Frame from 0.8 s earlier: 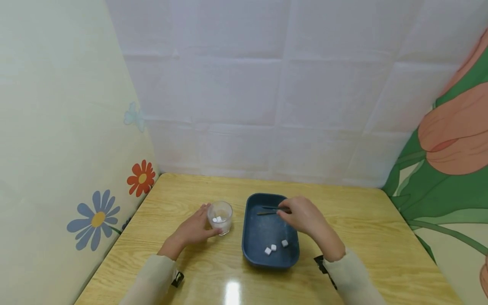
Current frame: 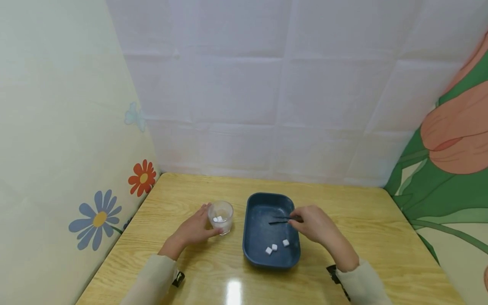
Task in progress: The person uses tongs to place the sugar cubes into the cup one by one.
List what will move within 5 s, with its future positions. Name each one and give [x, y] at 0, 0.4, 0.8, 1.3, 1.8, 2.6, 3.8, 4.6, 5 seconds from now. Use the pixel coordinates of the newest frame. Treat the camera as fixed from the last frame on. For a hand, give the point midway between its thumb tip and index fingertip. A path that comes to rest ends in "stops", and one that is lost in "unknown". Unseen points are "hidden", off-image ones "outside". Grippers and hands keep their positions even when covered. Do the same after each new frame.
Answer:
metal tongs: [285, 220] [289, 225] [289, 228] [292, 233] [293, 237] [293, 237] [292, 233] [285, 226] [283, 224]
white sugar cube: [286, 242] [286, 242] [286, 242] [286, 242] [286, 242] [286, 242] [283, 237] [275, 230] [273, 227]
right hand: [292, 223] [294, 228] [295, 231] [298, 237] [300, 241] [301, 242] [298, 238] [292, 230] [290, 227]

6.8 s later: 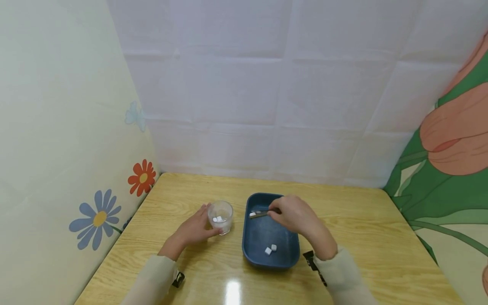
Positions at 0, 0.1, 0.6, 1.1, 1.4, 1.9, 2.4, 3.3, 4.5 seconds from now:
metal tongs: [264, 213] [262, 212] [256, 210] [249, 208] [245, 207] [237, 209] [234, 210] [231, 213] [229, 214]
white sugar cube: [252, 214] [251, 213] [245, 211] [238, 210] [233, 209] [226, 211] [223, 212] [223, 216] [222, 218]
right hand: [269, 215] [268, 215] [261, 213] [254, 212] [249, 211] [241, 212] [238, 213] [236, 216] [235, 217]

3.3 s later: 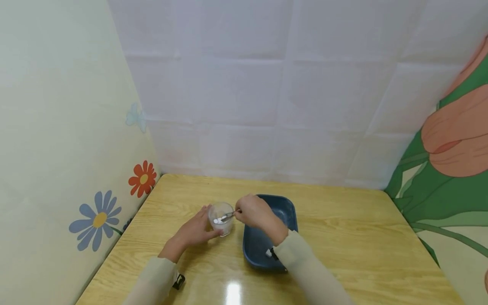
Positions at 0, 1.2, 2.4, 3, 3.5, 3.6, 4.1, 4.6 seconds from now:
metal tongs: [231, 214] [230, 215] [245, 206] [260, 209] [269, 211] [270, 212] [280, 222] [290, 232]
right hand: [236, 217] [235, 218] [249, 210] [265, 213] [276, 216] [277, 218] [286, 227] [296, 238]

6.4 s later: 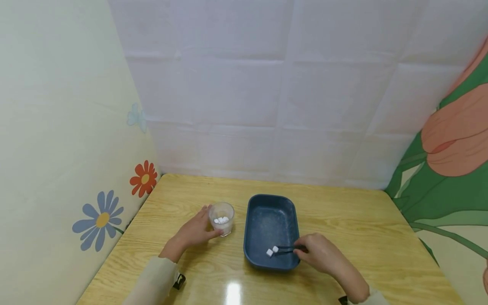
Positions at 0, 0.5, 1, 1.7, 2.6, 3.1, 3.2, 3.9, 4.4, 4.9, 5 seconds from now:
metal tongs: [291, 249] [289, 250] [291, 247] [290, 240] [282, 229] [277, 225] [275, 224] [266, 217] [262, 215] [253, 213] [250, 213]
white sugar cube: [275, 249] [275, 250] [276, 246] [274, 239] [265, 227] [259, 223] [258, 222] [250, 216] [245, 214] [237, 212] [234, 212]
right hand: [296, 253] [296, 254] [297, 251] [296, 245] [288, 235] [282, 231] [280, 230] [272, 223] [267, 220] [257, 218] [255, 218]

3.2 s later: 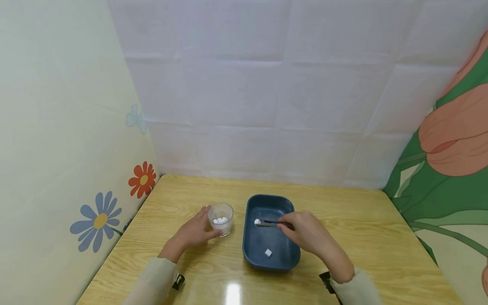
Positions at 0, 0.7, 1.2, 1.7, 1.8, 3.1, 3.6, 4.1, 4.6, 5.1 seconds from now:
metal tongs: [274, 224] [266, 217] [261, 214] [252, 213] [250, 213] [232, 213] [229, 215] [228, 215] [238, 212] [253, 210]
white sugar cube: [257, 221] [249, 215] [245, 214] [236, 212] [234, 212] [218, 214] stops
right hand: [279, 229] [271, 222] [266, 219] [257, 218] [255, 217] [236, 216] [232, 218] [232, 217] [242, 216] [257, 215]

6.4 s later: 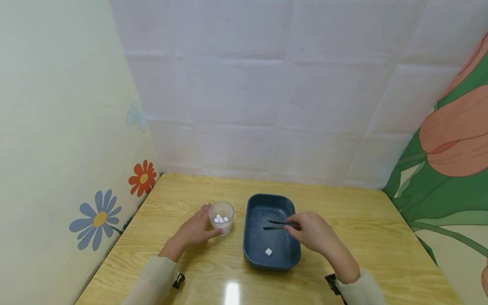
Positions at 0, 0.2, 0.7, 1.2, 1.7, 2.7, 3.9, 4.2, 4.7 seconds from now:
metal tongs: [281, 225] [283, 230] [285, 235] [286, 240] [284, 245] [283, 249] [282, 244] [280, 241] [275, 234]
white sugar cube: [268, 252] [268, 252] [268, 252] [268, 252] [268, 252] [269, 251] [267, 244] [265, 240] [259, 233]
right hand: [287, 229] [289, 233] [292, 239] [292, 244] [290, 249] [289, 254] [288, 248] [286, 245] [280, 238]

